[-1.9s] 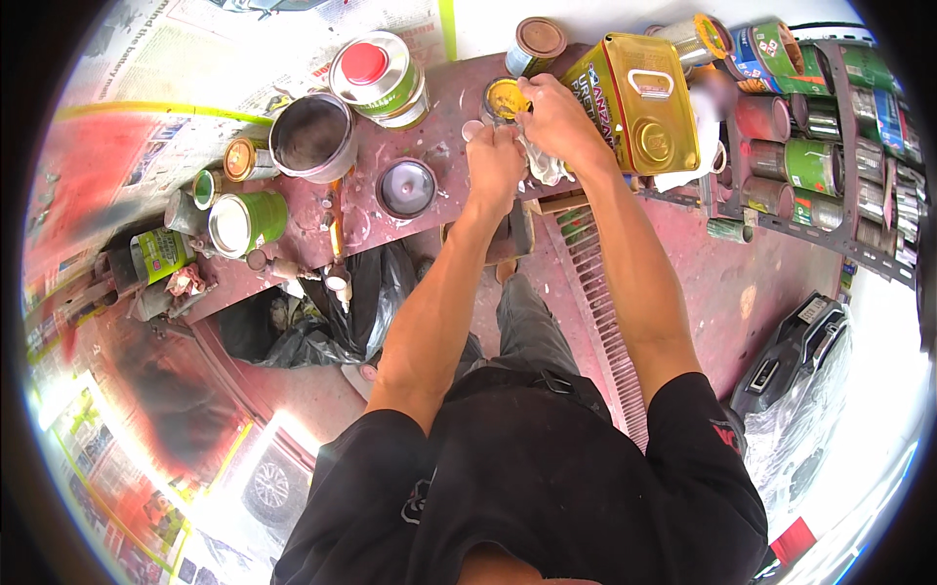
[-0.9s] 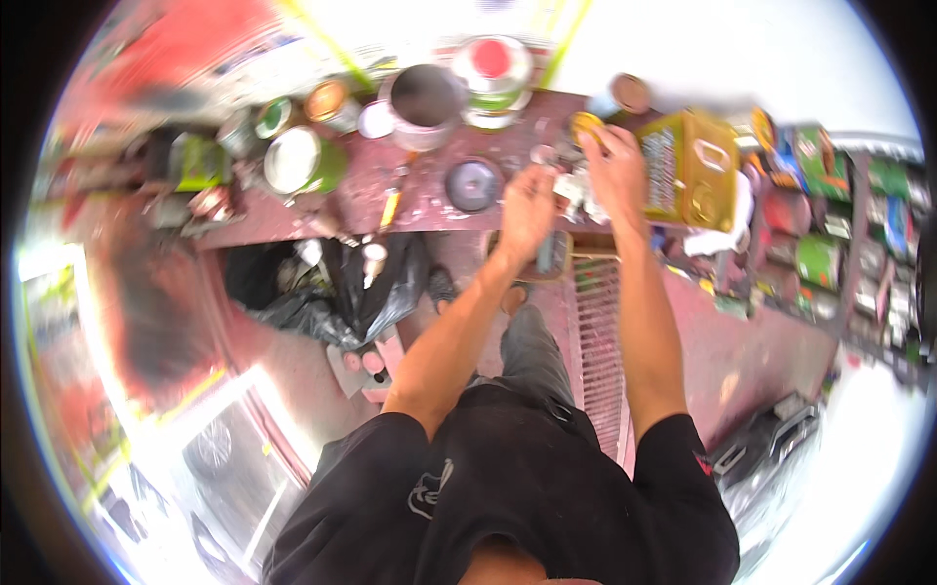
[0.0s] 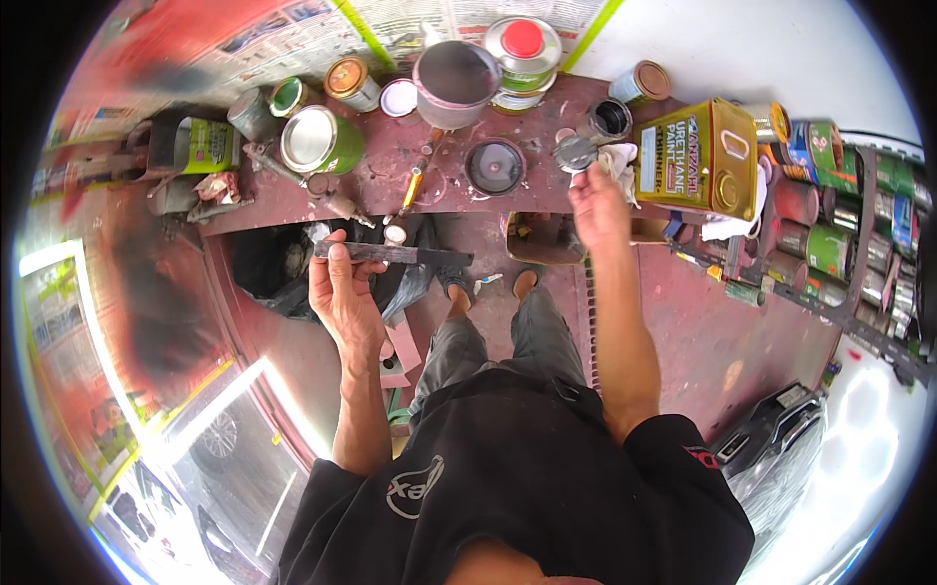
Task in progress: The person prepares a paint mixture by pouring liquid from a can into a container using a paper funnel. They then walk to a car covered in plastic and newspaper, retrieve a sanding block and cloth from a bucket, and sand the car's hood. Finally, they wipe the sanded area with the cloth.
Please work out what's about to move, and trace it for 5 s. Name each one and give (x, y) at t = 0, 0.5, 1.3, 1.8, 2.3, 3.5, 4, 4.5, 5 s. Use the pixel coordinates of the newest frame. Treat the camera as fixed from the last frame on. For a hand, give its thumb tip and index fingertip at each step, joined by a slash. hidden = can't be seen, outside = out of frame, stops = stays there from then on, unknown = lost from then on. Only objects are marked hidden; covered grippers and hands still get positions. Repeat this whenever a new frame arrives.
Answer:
small yellow paint can lid with dark underside: (575, 152) (550, 183) stops
flat metal stirring stick: (395, 254) (585, 115) (598, 102) (578, 93) hidden hidden (613, 116) stops
white paper cone paint strainer: hidden hidden hidden hidden (629, 217) (576, 186) (652, 304) (663, 289) (511, 172)
orange spray gun with gray cup: (452, 95) (452, 95) (452, 95) (452, 95) (452, 95) (452, 95) (452, 95) (442, 95) (425, 211)
left hand: (333, 248)/(341, 232) (570, 113)/(563, 94) (615, 95)/(601, 86) (596, 83)/(573, 53) (607, 259)/(603, 253) (572, 206)/(567, 204) (612, 343)/(633, 325) (433, 173)/(412, 149) (435, 227)/(432, 206)
right hand: (594, 162)/(591, 166) (568, 197)/(565, 195) (602, 326)/(598, 325) (591, 353)/(588, 351) (607, 372)/(601, 371) (611, 395)/(608, 396) (644, 336)/(647, 323) (645, 319)/(656, 310) (510, 260)/(510, 221)

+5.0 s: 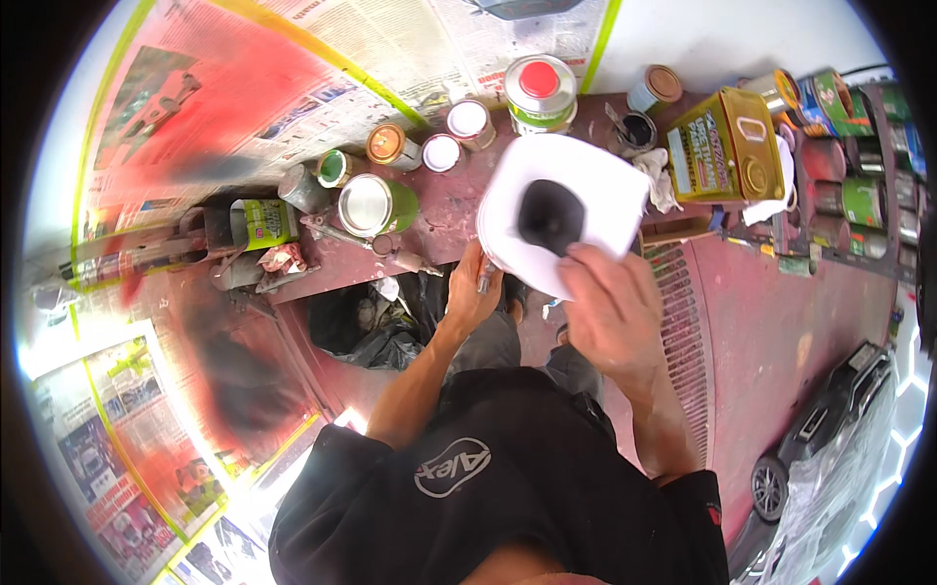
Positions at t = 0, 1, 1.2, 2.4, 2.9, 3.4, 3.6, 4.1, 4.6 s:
flat metal stirring stick: (616, 121) (616, 121) (672, 146) (830, 374) (832, 410) (840, 404) (850, 398) (854, 348) (697, 119)
small tin of black paint: (634, 133) (634, 133) (638, 133) (780, 326) (786, 346) (784, 362) (790, 368) (779, 332) (651, 118)
white paper cone paint strainer: (561, 214) (490, 282) (504, 271) (678, 274) (683, 282) (677, 286) (673, 288) (641, 270) (531, 255)
orange spray gun with gray cup: (489, 256) hidden hidden (625, 283) (622, 294) (614, 298) (607, 304) (572, 313) hidden
left hand: (500, 266)/(492, 247) (488, 321)/(490, 313) (498, 307)/(501, 301) (594, 306)/(602, 272) (601, 311)/(610, 277) (597, 315)/(605, 282) (592, 318)/(603, 284) (577, 312)/(584, 288) (519, 304)/(525, 298)
right hand: (575, 290)/(569, 259) (612, 140)/(671, 128) (615, 135)/(670, 120) (757, 361)/(811, 291) (756, 375)/(814, 311) (756, 382)/(826, 326) (761, 383)/(838, 324) (750, 367)/(853, 268) (627, 131)/(677, 88)

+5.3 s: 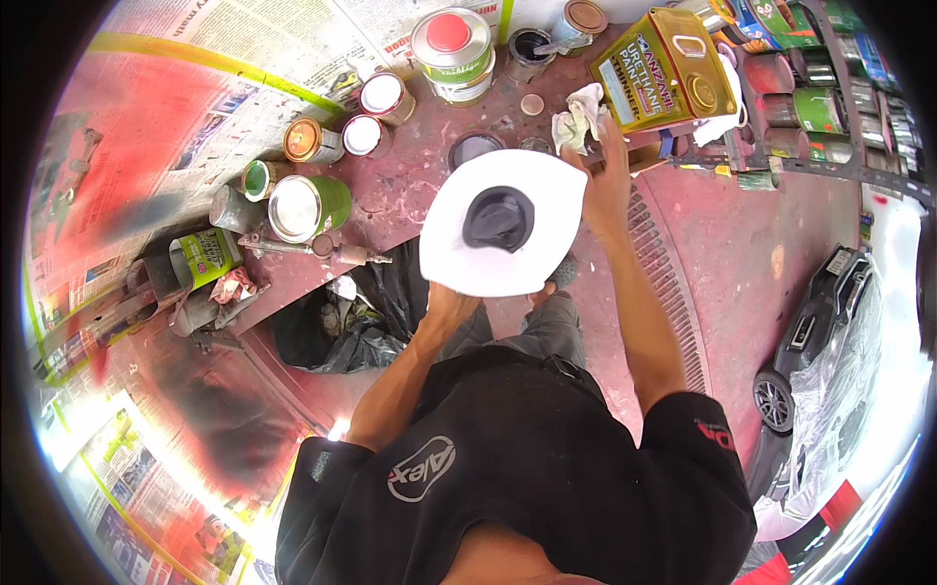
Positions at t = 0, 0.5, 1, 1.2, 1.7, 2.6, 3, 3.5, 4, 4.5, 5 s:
white paper cone paint strainer: (501, 222) (508, 227) (506, 189) (514, 182) (548, 151) (613, 162) (616, 169) (556, 171) (500, 233) (536, 221) (621, 231)
orange spray gun with gray cup: hidden hidden (477, 268) (485, 262) (508, 224) (558, 204) (560, 206) (515, 242) (524, 244) (534, 246) (543, 249)
large gold rectangular urethane thinner can: (663, 72) (663, 72) (663, 72) (679, 74) (736, 143) (780, 246) (775, 249) (740, 155) (662, 50) (660, 57) (663, 71)
left hand: (483, 270)/(483, 258) (494, 272)/(493, 260) (494, 255)/(494, 249) (504, 247)/(499, 235) (515, 224)/(507, 202) (551, 226)/(548, 206) (552, 228)/(549, 206) (529, 237)/(527, 221) (494, 274)/(489, 252) (517, 263)/(509, 237) (543, 267)/(542, 236)
right hand: (566, 152)/(606, 118) (624, 280)/(639, 264) (650, 115)/(715, 126) (656, 92)/(710, 95) (718, 175)/(788, 163) (740, 289)/(831, 279) (736, 296)/(821, 271) (714, 194)/(784, 191) (647, 65)/(714, 71) (664, 82)/(714, 81) (682, 215)/(669, 206)

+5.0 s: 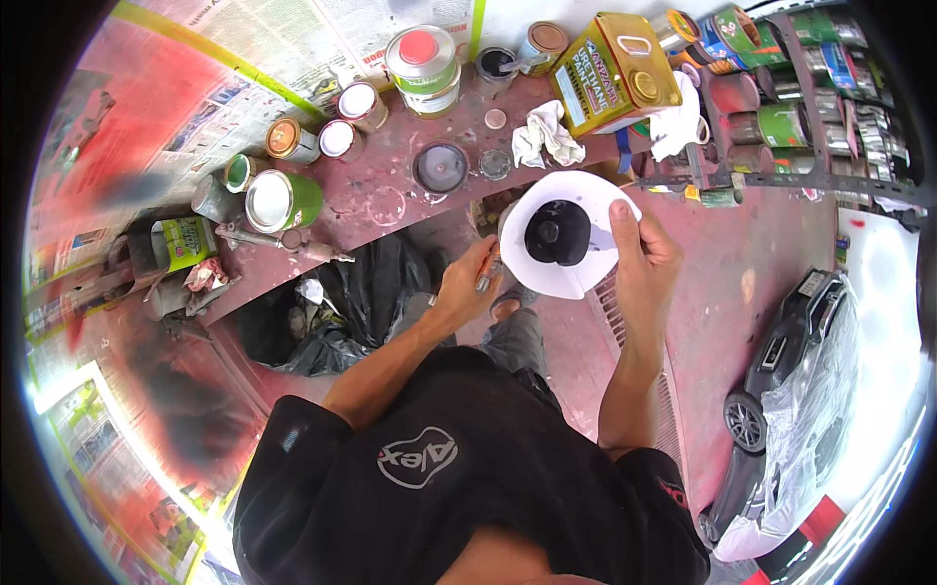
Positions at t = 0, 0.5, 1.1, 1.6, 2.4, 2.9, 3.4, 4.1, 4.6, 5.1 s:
white paper cone paint strainer: (565, 233) (628, 222) (584, 228) (610, 227) (575, 259) (625, 198) (558, 229) stops
orange spray gun with gray cup: (495, 254) (549, 226) (508, 227) (541, 221) (531, 219) (446, 237) (341, 267) (494, 280) (552, 304) (464, 304)
round gray spray gun cup lid: (441, 167) (441, 167) (441, 167) (441, 167) (441, 167) (441, 167) (422, 164) (601, 260) (545, 341) (453, 337)
left hand: (495, 273)/(495, 242) (499, 267)/(498, 233) (494, 267)/(492, 235) (497, 263)/(496, 233) (492, 259)/(497, 236) (441, 268)/(444, 256) (385, 289)/(388, 280) (498, 284)/(503, 268) (532, 311)/(539, 291) (476, 307)/(478, 297)
right hand: (618, 210)/(608, 204) (663, 217)/(646, 206) (627, 224)/(618, 249) (643, 223)/(620, 222) (639, 265)/(620, 257) (624, 198)/(621, 205) (417, 193)/(430, 136) (556, 305)/(650, 261) (629, 321)/(649, 304) (526, 238)/(528, 232)

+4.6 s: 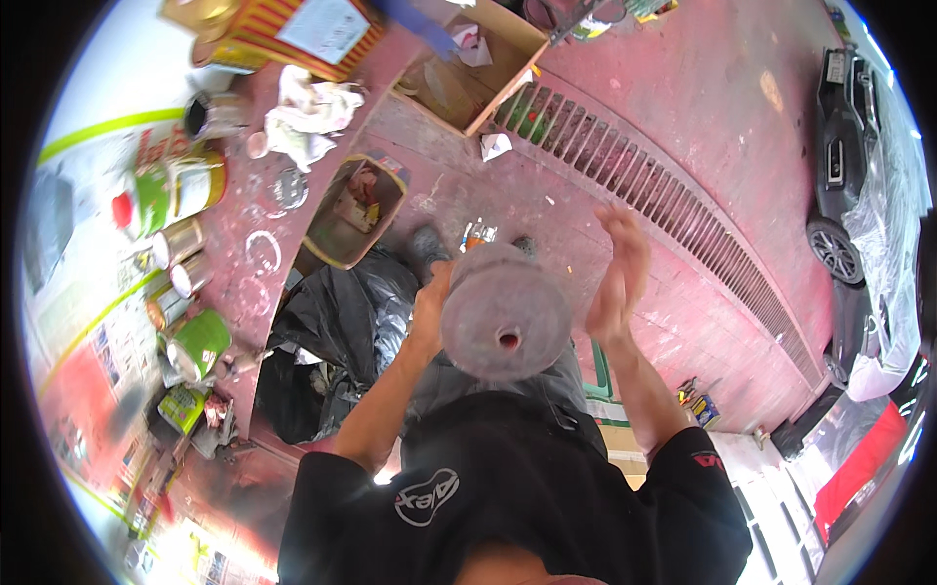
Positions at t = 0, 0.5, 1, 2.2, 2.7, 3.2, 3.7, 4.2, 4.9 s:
white paper cone paint strainer: (495, 146) (495, 146) (516, 134) hidden hidden hidden hidden hidden hidden
orange spray gun with gray cup: (490, 271) (419, 305) (424, 285) (914, 276) hidden hidden hidden hidden hidden
round gray spray gun cup lid: (505, 322) (415, 353) (417, 328) (923, 251) hidden hidden hidden hidden hidden
left hand: (468, 295)/(466, 264) (436, 299)/(435, 285) (441, 310)/(441, 302) unknown
right hand: (581, 269)/(612, 219) (481, 172)/(482, 163) (502, 156)/(506, 144) (918, 263)/(923, 277) unknown

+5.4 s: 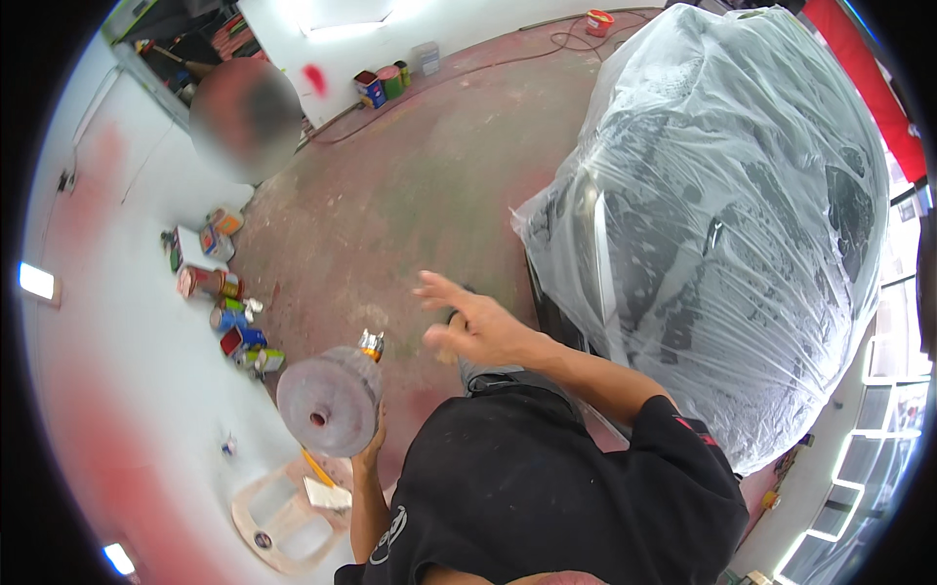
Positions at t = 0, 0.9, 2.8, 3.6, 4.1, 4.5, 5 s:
orange spray gun with gray cup: (351, 376) (369, 105) outside outside outside outside (678, 8)
round gray spray gun cup lid: (325, 408) (361, 101) outside outside outside (674, 1) (680, 11)
left hand: (378, 395)/(376, 379) (371, 112)/(371, 117) outside outside outside outside/(667, 1) (678, 6)/(677, 8)
right hand: (432, 340)/(426, 278) (541, 105)/(543, 119) (654, 52)/(652, 53) (673, 24)/(672, 26) (672, 18)/(669, 19) (684, 15)/(682, 16) (693, 8)/(693, 10)

